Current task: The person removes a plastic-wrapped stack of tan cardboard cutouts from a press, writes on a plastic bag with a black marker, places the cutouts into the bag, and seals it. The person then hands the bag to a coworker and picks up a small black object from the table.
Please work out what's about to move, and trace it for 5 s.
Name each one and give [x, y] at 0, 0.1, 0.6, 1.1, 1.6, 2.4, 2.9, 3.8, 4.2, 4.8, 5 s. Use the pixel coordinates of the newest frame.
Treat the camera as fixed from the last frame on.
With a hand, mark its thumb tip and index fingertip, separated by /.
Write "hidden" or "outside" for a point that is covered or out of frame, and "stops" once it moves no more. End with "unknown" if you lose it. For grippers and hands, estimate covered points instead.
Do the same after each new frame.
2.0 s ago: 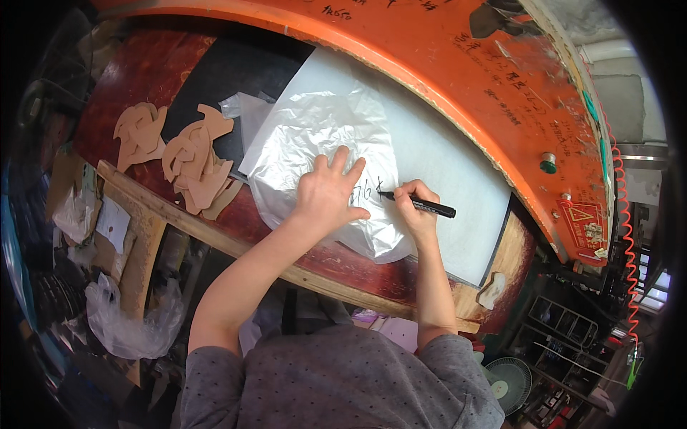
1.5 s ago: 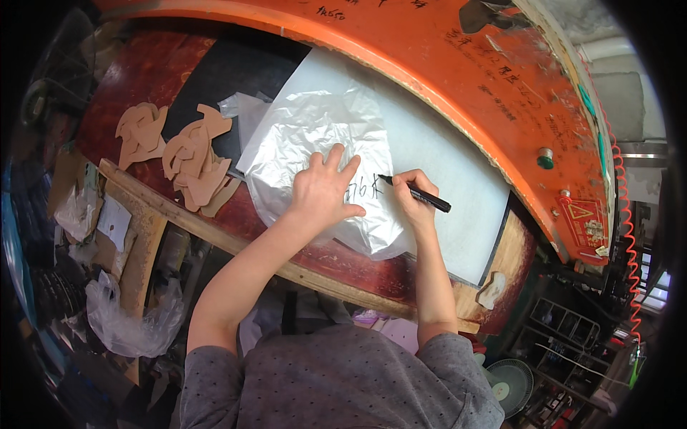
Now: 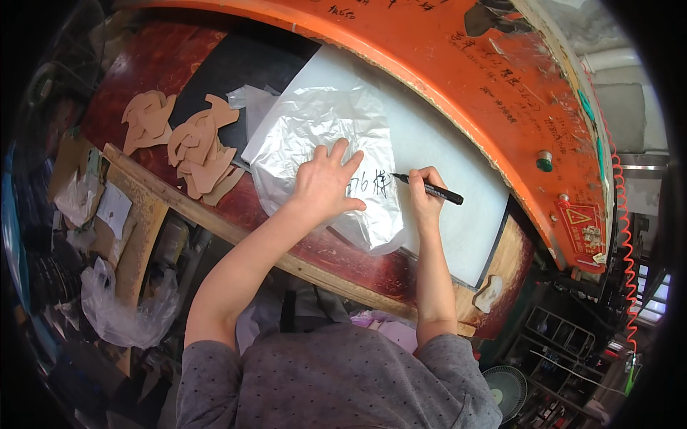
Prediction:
black marker: [430, 189] [429, 191] [429, 195] [432, 195] [428, 195] [405, 204] [407, 201] [413, 203] [421, 194] [429, 201] [422, 214]
white plastic bag with handwriting: [325, 159] [325, 159] [325, 159] [325, 159] [332, 152] [332, 151] [341, 138] [328, 158] [332, 159] [333, 164] [314, 178]
left hand: [358, 206]/[359, 153] [358, 206]/[360, 154] [357, 205]/[359, 153] [358, 205]/[358, 153] [376, 184]/[371, 134] [336, 198]/[336, 148] [353, 171]/[351, 145] [326, 203]/[329, 154] [324, 202]/[326, 151] [330, 194]/[325, 144] [305, 127]/[340, 121]
right hand: [410, 172]/[413, 183] [410, 174]/[414, 185] [409, 179]/[413, 190] [412, 178]/[413, 186] [437, 179]/[422, 188] [392, 185]/[398, 193] [397, 180]/[404, 191] [397, 192]/[403, 202] [400, 181]/[404, 193] [411, 182]/[413, 195] [413, 193]/[408, 198]

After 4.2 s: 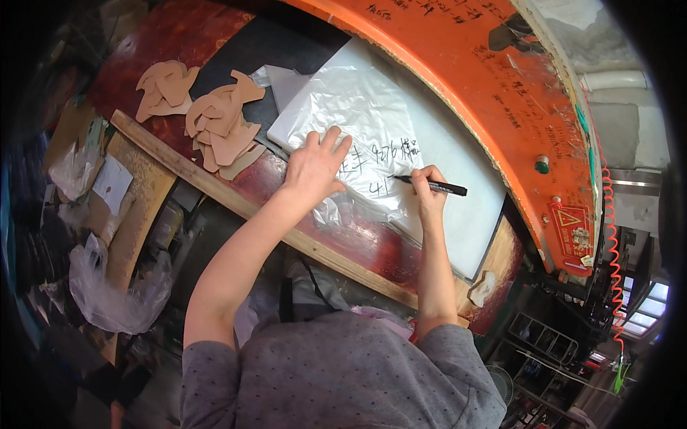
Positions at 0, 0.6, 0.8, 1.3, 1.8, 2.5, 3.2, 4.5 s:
black marker: [433, 184] [439, 189] [436, 197] [397, 203] [178, 189] hidden hidden [91, 209]
white plastic bag with handwriting: [354, 145] [361, 148] [357, 152] [357, 152] [291, 97] [69, 217] [75, 323] [108, 291]
left hand: [339, 187]/[347, 137] [349, 178]/[350, 130] [347, 107]/[373, 108] [332, 133]/[353, 140] [102, 217]/[111, 217] [69, 221]/[74, 212] [97, 321]/[97, 316] [101, 274]/[105, 274]
right hand: [412, 172]/[415, 184] [423, 173]/[424, 186] [428, 181]/[422, 187] [380, 185]/[383, 189] [304, 92]/[311, 72] [133, 217]/[118, 224] [63, 251]/[60, 243] [141, 122]/[144, 111]

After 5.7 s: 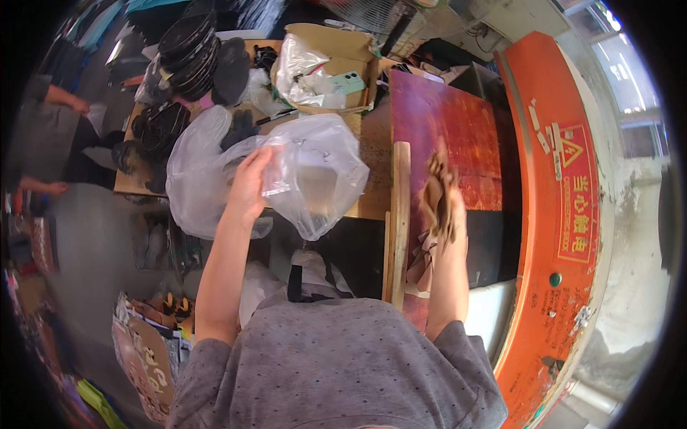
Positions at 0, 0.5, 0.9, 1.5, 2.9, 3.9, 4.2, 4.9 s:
white plastic bag with handwriting: [311, 174] [339, 167] [357, 166] [338, 154] stops
small stack of tan cutouts: [440, 195] [343, 158] hidden hidden [343, 165] stops
large stack of tan cutouts: [422, 263] [422, 263] [422, 263] [422, 263] [426, 269] [438, 275] [409, 259] [222, 217]
large clear plastic bag: [206, 177] [206, 177] [206, 177] [206, 177] [206, 177] [206, 177] [206, 177] [227, 153]
left hand: [269, 148]/[281, 146] [304, 225]/[308, 215] [298, 204]/[290, 168] [216, 195]/[216, 188] [412, 265]/[436, 234] [425, 280]/[441, 258] [402, 264]/[408, 231] [178, 198]/[177, 193]
right hand: [450, 185]/[434, 161] [322, 159]/[325, 144] [355, 169]/[365, 161] [275, 147]/[275, 129] [433, 308]/[436, 304] [441, 290]/[439, 267] [418, 270]/[419, 243] [248, 214]/[248, 191]

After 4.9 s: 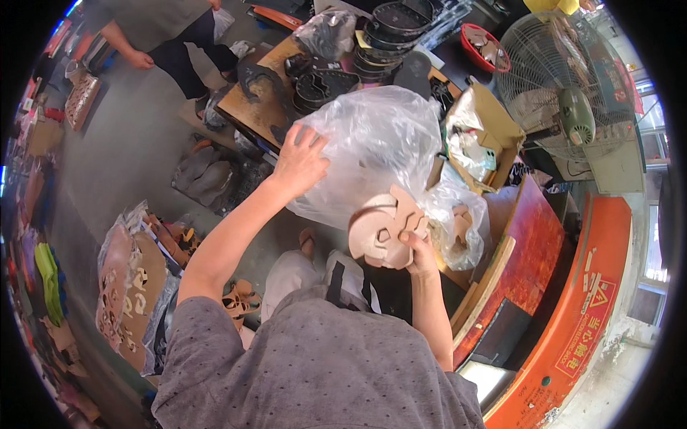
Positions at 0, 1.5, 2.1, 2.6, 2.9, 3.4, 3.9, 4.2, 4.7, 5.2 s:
large stack of tan cutouts: [386, 228] [423, 147] [395, 221] [381, 150] [383, 145] [386, 137] [386, 56] hidden hidden hidden
large clear plastic bag: [367, 152] [330, 162] [368, 157] [361, 168] [370, 147] [380, 152] [385, 98] [371, 61] [446, 116] [442, 111]
left hand: [320, 170]/[321, 165] [331, 178]/[335, 169] [422, 183]/[428, 184] [323, 249]/[314, 232] [276, 124]/[272, 117] [429, 227]/[427, 223] [362, 121]/[347, 81] [368, 32]/[370, 28] [448, 88]/[469, 82] [318, 130]/[377, 124]
right hand: [401, 236]/[400, 212] [444, 159]/[422, 144] [415, 216]/[378, 190] [362, 152]/[363, 141] [376, 149]/[379, 136] [357, 166]/[363, 152] [401, 101]/[403, 70] outside [395, 128]/[396, 117] [454, 76]/[441, 65]

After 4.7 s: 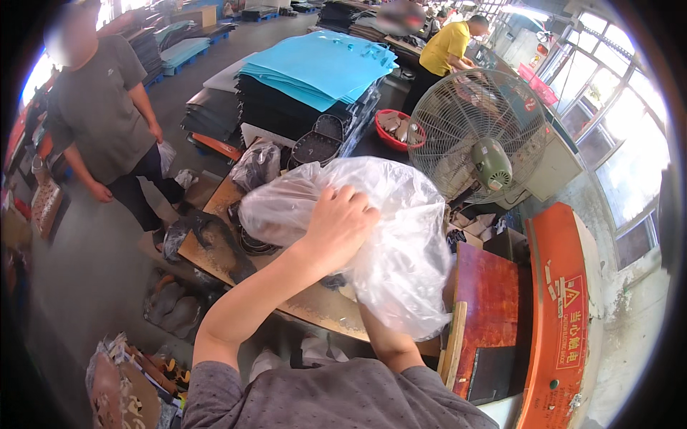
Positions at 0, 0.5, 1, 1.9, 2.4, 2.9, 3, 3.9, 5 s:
white plastic bag with handwriting: [392, 311] [392, 311] [392, 311] [392, 311] [392, 311] [392, 311] [392, 311] [437, 294] [287, 296]
large stack of tan cutouts: hidden hidden [342, 287] [364, 344] [373, 366] hidden hidden hidden hidden
large clear plastic bag: [370, 231] [356, 233] [377, 221] [342, 352] [391, 351] [410, 349] hidden hidden hidden
left hand: [356, 230]/[373, 216] [268, 286]/[311, 267] [308, 290]/[311, 257] [314, 362]/[333, 341] [370, 371]/[369, 350] [406, 342]/[401, 332] [416, 312]/[410, 294] [378, 356]/[376, 356] [294, 307]/[301, 302]
right hand: [328, 261]/[328, 248] [362, 210]/[353, 197] [378, 247]/[369, 230] [360, 334]/[354, 316] [396, 371]/[381, 358] unknown

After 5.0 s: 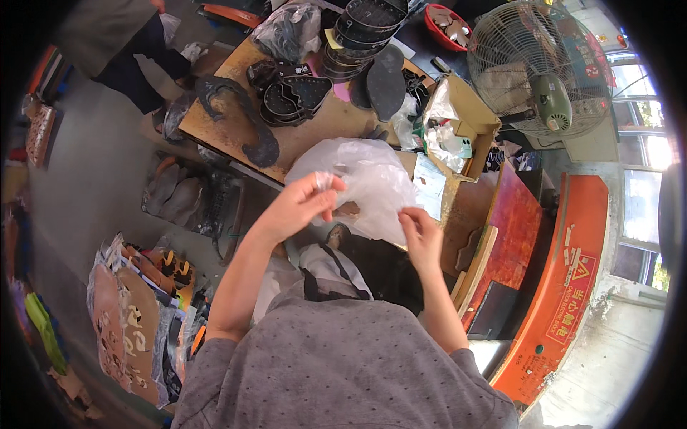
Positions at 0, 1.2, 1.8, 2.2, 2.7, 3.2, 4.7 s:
white plastic bag with handwriting: [354, 188] [356, 180] [364, 182] [360, 186] [347, 175] [345, 171] [355, 185]
white printed paper sheet: [428, 186] [428, 186] [428, 186] [428, 186] [428, 186] [428, 186] [398, 215]
left hand: [334, 197]/[343, 192] [392, 240]/[394, 239] [373, 162]/[375, 167] [362, 184]/[366, 173] [364, 187]/[370, 158] [393, 190]/[386, 150] [312, 181]/[324, 172]
right hand: [388, 218]/[391, 205] [354, 187]/[358, 186] [411, 225]/[419, 219] [416, 228]/[413, 226] [336, 181]/[336, 178] [359, 215]/[356, 199] [395, 218]/[384, 204]

